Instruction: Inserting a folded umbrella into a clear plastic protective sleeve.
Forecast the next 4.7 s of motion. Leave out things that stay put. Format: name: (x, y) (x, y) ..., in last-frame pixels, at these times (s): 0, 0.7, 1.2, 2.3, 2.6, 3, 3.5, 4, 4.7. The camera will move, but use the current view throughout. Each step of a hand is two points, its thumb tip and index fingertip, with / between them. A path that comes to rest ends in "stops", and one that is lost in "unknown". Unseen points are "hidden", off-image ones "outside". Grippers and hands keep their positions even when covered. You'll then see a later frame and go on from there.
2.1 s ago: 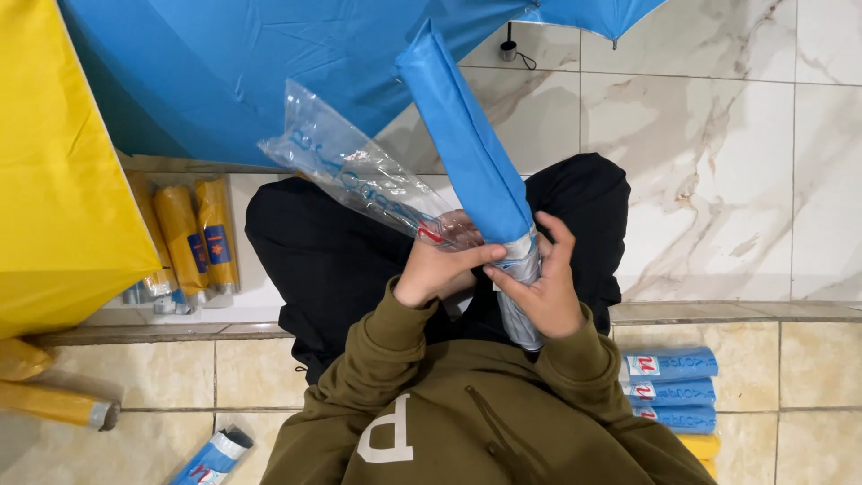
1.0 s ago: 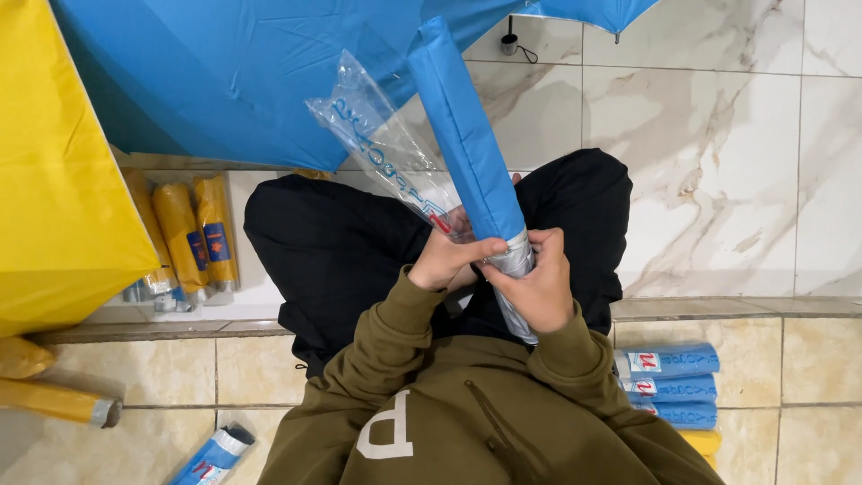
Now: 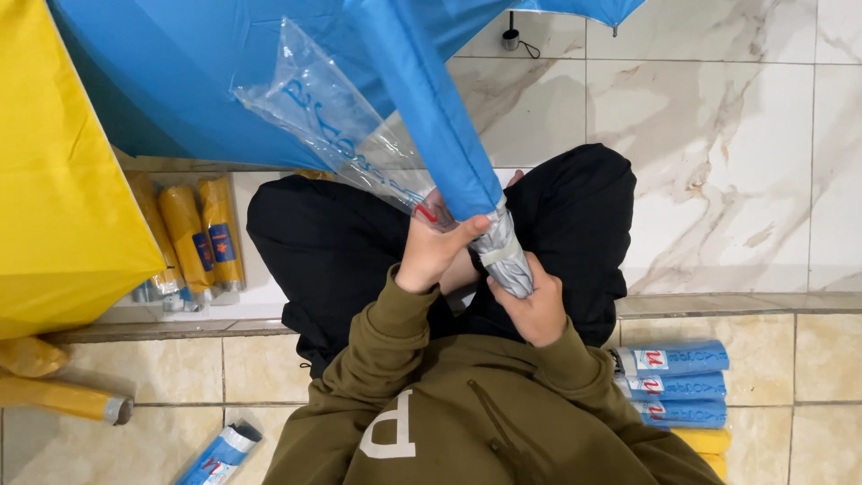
folded umbrella in blue fabric cover: (451, 151) (483, 171) (443, 160) (442, 171) (443, 161) (435, 153) (466, 158) (443, 156) (482, 168)
clear printed plastic sleeve: (347, 137) (408, 138) (358, 150) (371, 158) (364, 152) (353, 159) (390, 153) (374, 150) (423, 163)
left hand: (499, 219)/(478, 195) (516, 270)/(518, 235) (487, 240)/(482, 204) (504, 259)/(500, 218) (502, 245)/(496, 207) (494, 228)/(486, 203) (513, 257)/(511, 226) (503, 242)/(497, 204) (524, 293)/(535, 259)
right hand: (489, 276)/(505, 256) (493, 318)/(480, 289) (487, 294)/(492, 262) (499, 296)/(497, 291) (503, 292)/(496, 281) (486, 280)/(507, 255) (511, 267)/(502, 277) (486, 281)/(507, 257) (523, 282)/(504, 300)

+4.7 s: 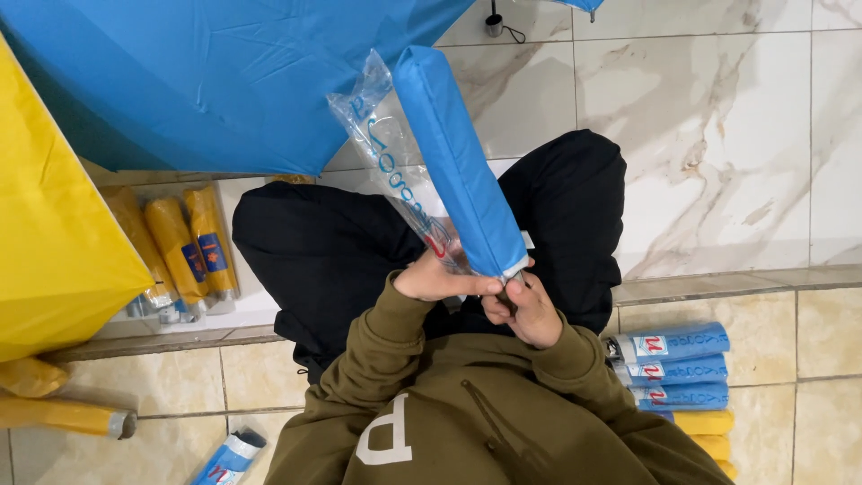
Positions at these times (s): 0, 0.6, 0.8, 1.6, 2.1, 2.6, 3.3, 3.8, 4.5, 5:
folded umbrella in blue fabric cover: (462, 164) (435, 177) (434, 174) (439, 168) (449, 167) (486, 183) (432, 166) (408, 179) (402, 186) (396, 180)
clear printed plastic sleeve: (397, 164) (353, 155) (351, 154) (353, 152) (375, 144) (416, 152) (346, 166) (335, 208) (331, 229) (318, 202)
left hand: (510, 293)/(518, 258) (487, 253)/(483, 196) (492, 244)/(480, 200) (500, 249)/(490, 201) (502, 259)/(487, 210) (509, 269)/(507, 223) (487, 229)/(474, 191) (487, 225)/(461, 195) (493, 231)/(462, 199) (465, 222)/(446, 195)
right hand: (511, 278)/(494, 297) (469, 275)/(492, 258) (468, 275)/(484, 258) (485, 284)/(488, 245) (535, 235)/(548, 249) (512, 236)/(507, 227) (485, 265)/(500, 255) (487, 253)/(492, 242) (503, 237)/(504, 243) (509, 247)/(513, 238)

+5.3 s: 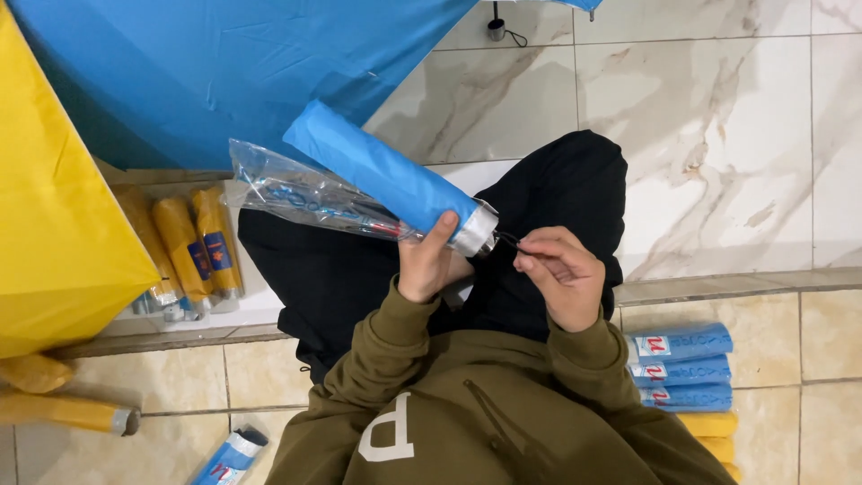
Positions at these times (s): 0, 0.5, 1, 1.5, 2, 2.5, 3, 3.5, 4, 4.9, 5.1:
folded umbrella in blue fabric cover: (392, 181) (403, 182) (414, 180) (415, 180) (417, 178) (420, 179) (438, 184) (424, 182) (433, 181) (479, 192) (483, 193)
clear printed plastic sleeve: (323, 197) (332, 192) (334, 182) (333, 180) (332, 177) (338, 174) (356, 169) (344, 171) (348, 162) (402, 163) (407, 163)
left hand: (456, 210)/(441, 199) (459, 209)/(453, 205) (465, 218)/(454, 213) (472, 222)/(461, 212) (473, 227)/(462, 211) (470, 223)/(460, 212) (479, 234)/(473, 210) (474, 235)/(462, 206) (483, 244)/(464, 198) (520, 284)/(515, 223) (521, 283)/(516, 226)
right hand: (523, 259)/(523, 245) (524, 254)/(526, 250) (524, 249)/(513, 243) (517, 264)/(510, 251) (510, 257)/(518, 251) (507, 265)/(505, 261) (507, 262)/(531, 254) (484, 280)/(495, 248) (488, 287)/(500, 270) (515, 231)/(517, 221) (516, 228)/(516, 215)

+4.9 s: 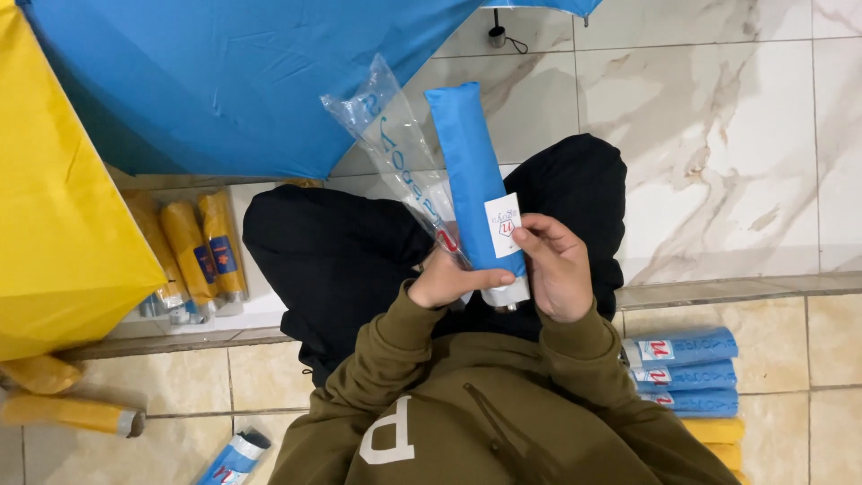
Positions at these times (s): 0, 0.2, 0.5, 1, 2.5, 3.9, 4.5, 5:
folded umbrella in blue fabric cover: (477, 193) (481, 193) (481, 194) (498, 206) (518, 220) (480, 239) (473, 248) (477, 248)
clear printed plastic sleeve: (401, 164) (406, 164) (406, 163) (447, 166) (359, 103) (280, 136) (251, 151) (258, 153)
left hand: (517, 283)/(513, 223) (519, 282)/(513, 226) (516, 282)/(511, 226) (517, 296)/(520, 232) (437, 207)/(420, 172) (401, 182)/(363, 136) (382, 181)/(334, 135) (409, 219)/(359, 134)
right hand: (513, 231)/(514, 221) (514, 228)/(514, 215) (512, 231)/(521, 208) (506, 233)/(496, 216) (526, 260)/(522, 241) (498, 275)/(508, 242) (496, 284)/(501, 233) (503, 279)/(505, 231)

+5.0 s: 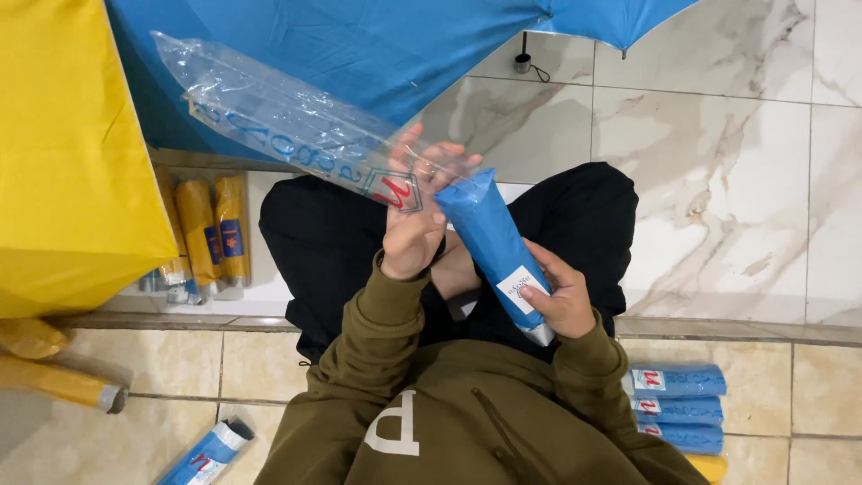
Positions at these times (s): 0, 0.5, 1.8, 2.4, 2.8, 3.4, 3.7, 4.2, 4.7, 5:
folded umbrella in blue fabric cover: (498, 253) (500, 253) (502, 244) (505, 239) (501, 225) (512, 189) (502, 187) (528, 194) (524, 182) (538, 176)
clear printed plastic sleeve: (317, 131) (377, 111) (451, 129) (468, 133) (461, 134) (495, 135) (481, 124) (516, 137) (521, 121) (530, 127)
left hand: (450, 212)/(412, 126) (488, 220)/(444, 138) (515, 245)/(499, 198) (529, 263)/(503, 203) (520, 238)/(494, 195) (546, 252)/(524, 203) (535, 241)/(512, 187) (553, 253)/(534, 203) (562, 231)/(534, 185) (579, 249)/(551, 193)
right hand: (521, 286)/(527, 240) (523, 289)/(529, 240) (531, 275)/(556, 245) (535, 274)/(562, 249) (544, 265)/(534, 247) (538, 256)/(535, 258) (552, 280)/(562, 241) (552, 264)/(543, 253) (523, 318)/(558, 247) (537, 309)/(551, 279)

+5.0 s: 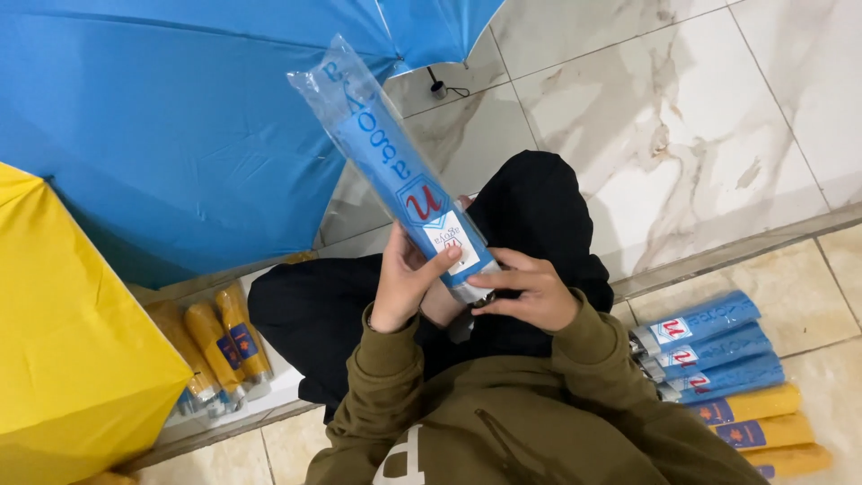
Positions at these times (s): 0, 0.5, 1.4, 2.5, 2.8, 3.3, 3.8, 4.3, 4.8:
folded umbrella in blue fabric cover: (418, 199) (407, 195) (395, 194) (401, 179) (427, 184) (486, 208) (617, 243) (726, 292) (705, 313)
clear printed plastic sleeve: (391, 164) (389, 168) (380, 177) (396, 171) (425, 179) (486, 204) (619, 241) (728, 291) (707, 312)
left hand: (471, 247)/(440, 207) (466, 254)/(435, 211) (448, 250)/(421, 213) (462, 267)/(428, 215) (476, 281)/(445, 219) (501, 308)/(480, 238) (593, 331)/(593, 281) (684, 336)/(679, 306) (657, 331)/(659, 305)
right hand: (474, 310)/(468, 281) (466, 296)/(470, 268) (453, 302)/(453, 265) (462, 289)/(478, 264) (457, 301)/(470, 232) (480, 331)/(532, 202) (568, 339)/(622, 259) (644, 345)/(703, 311) (654, 346)/(693, 323)

